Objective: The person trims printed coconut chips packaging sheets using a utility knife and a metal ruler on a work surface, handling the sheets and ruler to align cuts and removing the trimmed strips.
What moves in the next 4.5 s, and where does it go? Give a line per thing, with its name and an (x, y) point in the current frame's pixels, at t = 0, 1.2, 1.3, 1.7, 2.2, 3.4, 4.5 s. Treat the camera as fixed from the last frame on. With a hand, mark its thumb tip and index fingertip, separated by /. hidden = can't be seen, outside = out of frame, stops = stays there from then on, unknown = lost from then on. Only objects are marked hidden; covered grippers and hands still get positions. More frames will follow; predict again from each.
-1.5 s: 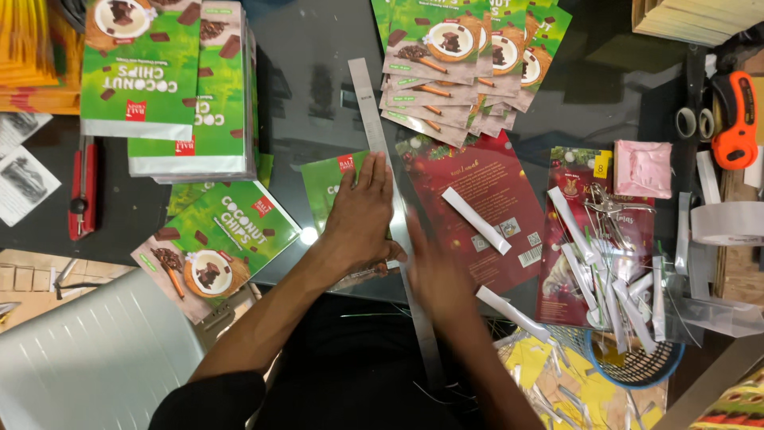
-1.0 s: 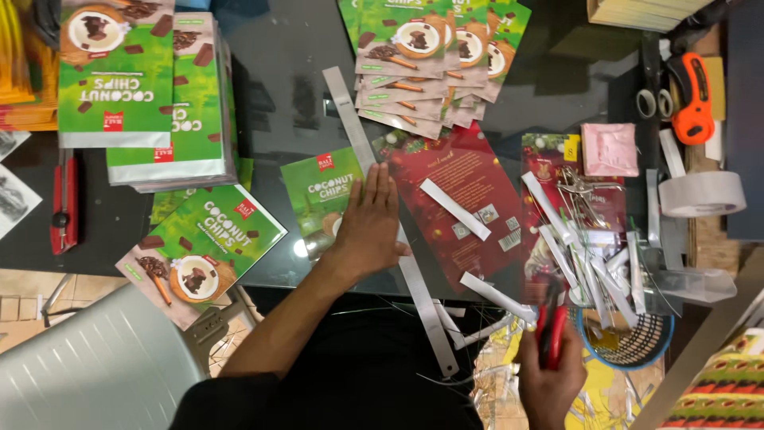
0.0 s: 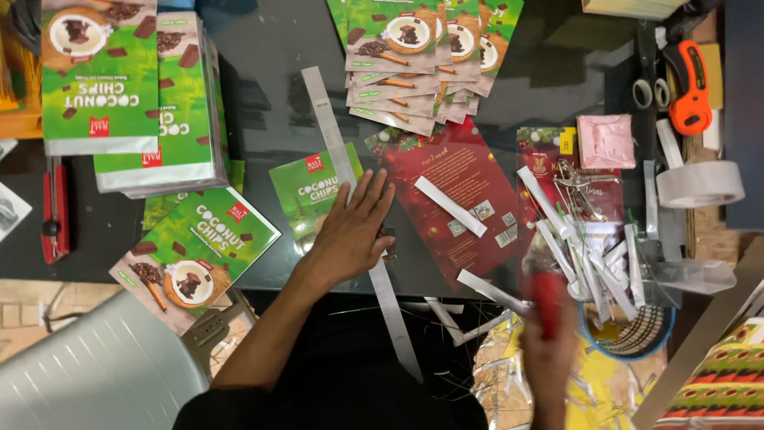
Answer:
long metal ruler: (363, 227) (356, 218) (358, 219) (377, 214) (396, 213) (362, 227) (358, 223)
red utility knife with black grip: (546, 299) (419, 316) (437, 338) (440, 279) (455, 259) (426, 299) (433, 276)
green coconut chips pouch: (328, 209) (329, 209) (329, 209) (326, 277) (406, 62) (392, 36) (392, 36)
green coconut chips pouch: (196, 258) (196, 258) (196, 258) (196, 258) (196, 258) (292, 223) (293, 221)
left hand: (393, 240)/(393, 186) (388, 256)/(377, 196) (387, 254)/(376, 195) (367, 301)/(350, 278) (353, 70)/outside (367, 237)/(342, 174) (367, 237)/(342, 173)
right hand: (530, 318)/(550, 290) (425, 351)/(415, 307) (432, 359)/(434, 315) (428, 297)/(432, 278) (445, 278)/(451, 253) (411, 312)/(418, 287) (424, 287)/(430, 256)

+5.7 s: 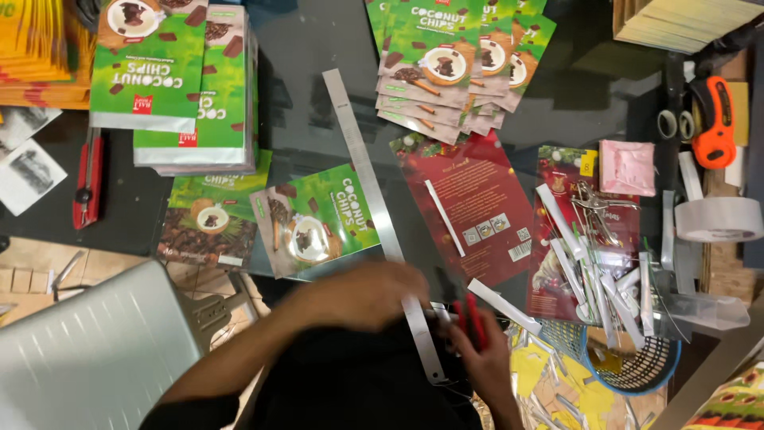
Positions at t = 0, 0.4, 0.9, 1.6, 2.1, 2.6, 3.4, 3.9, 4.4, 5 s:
long metal ruler: (384, 227) (379, 227) (379, 226) (377, 222) (377, 219) (375, 223) (377, 218) (382, 222) (381, 237) (411, 235)
red utility knife with black grip: (470, 320) (435, 286) (429, 297) (430, 295) (429, 295) (433, 293) (401, 246) (547, 339) (435, 300) (469, 275)
green coconut chips pouch: (319, 219) (330, 226) (332, 219) (330, 213) (330, 211) (327, 214) (328, 212) (336, 214) (330, 222) (316, 233)
left hand: (413, 299)/(424, 308) (358, 213)/(335, 192) (357, 197)/(369, 164) (376, 216)/(364, 160) (379, 226)/(364, 161) (385, 249)/(364, 163) (385, 247)/(366, 165) (464, 298)/(447, 213) (367, 239)/(348, 191) (278, 221)/(237, 177)
right hand: (449, 328)/(457, 313) (414, 302)/(424, 287) (412, 309)/(421, 284) (410, 308)/(420, 284) (412, 308)/(421, 285) (418, 303)/(421, 282) (403, 280)/(398, 234) (519, 339)/(529, 335) (422, 311)/(422, 295) (445, 292)/(458, 269)

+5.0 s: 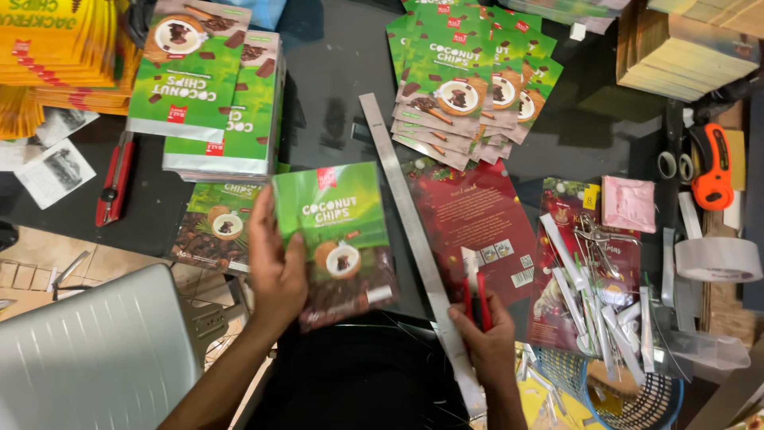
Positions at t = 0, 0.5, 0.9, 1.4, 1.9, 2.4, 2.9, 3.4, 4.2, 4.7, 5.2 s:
long metal ruler: (421, 254) (399, 267) (401, 254) (398, 255) (396, 251) (395, 249) (396, 245) (388, 253) (381, 246) (405, 248) (397, 248)
red utility knife with black grip: (475, 297) (444, 330) (444, 320) (445, 320) (439, 318) (398, 187) (426, 318) (448, 253) (450, 338) (467, 310) (443, 321)
green coconut chips pouch: (335, 245) (357, 224) (356, 224) (352, 229) (350, 227) (351, 229) (350, 228) (355, 232) (357, 232) (336, 256) (339, 249)
left hand: (299, 232)/(265, 188) (372, 222)/(385, 184) (389, 222)/(390, 179) (396, 239)/(384, 178) (398, 259)/(384, 179) (401, 263)/(382, 184) (398, 260)/(385, 184) (385, 251)/(370, 182) (370, 252)/(371, 231) (389, 282)/(365, 256) (401, 264)/(394, 209)
right hand: (451, 313)/(464, 291) (422, 336)/(435, 320) (422, 326)/(435, 310) (422, 326)/(434, 309) (421, 328)/(436, 304) (396, 206)/(394, 162) (425, 347)/(424, 303) (422, 270)/(449, 228) (428, 349)/(431, 333) (444, 324)/(453, 310) (425, 332)/(431, 316)

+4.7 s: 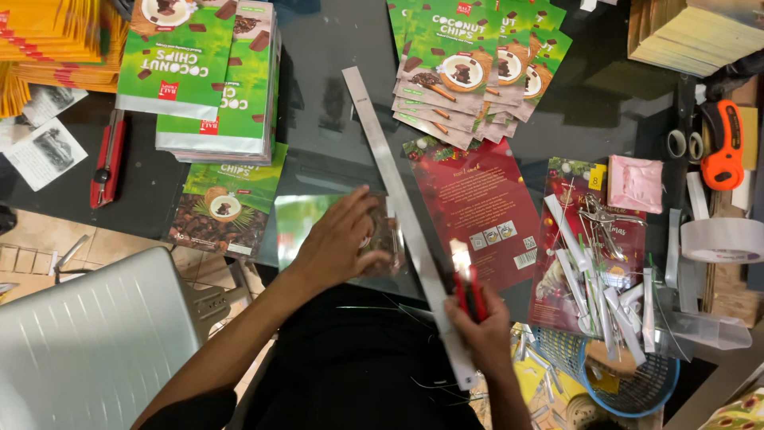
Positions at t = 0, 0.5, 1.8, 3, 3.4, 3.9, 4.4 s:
red utility knife with black grip: (469, 290) (445, 301) (410, 207) (466, 292) (471, 286) (469, 284) (475, 288)
green coconut chips pouch: (338, 235) (340, 229) (341, 228) (335, 286) (447, 88) (443, 43) (443, 43)
green coconut chips pouch: (175, 48) (175, 48) (175, 48) (175, 48) (175, 48) (194, 83) (298, 247)
left hand: (391, 262)/(367, 236) (404, 243)/(397, 188) (404, 253)/(397, 185) (341, 300)/(376, 223) (403, 107)/(428, 108) (277, 194)/(239, 130) (341, 257)/(378, 241)
right hand: (446, 304)/(456, 291) (426, 312)/(433, 296) (413, 224)/(407, 182) (453, 307)/(460, 281) (460, 301)/(469, 278) stops

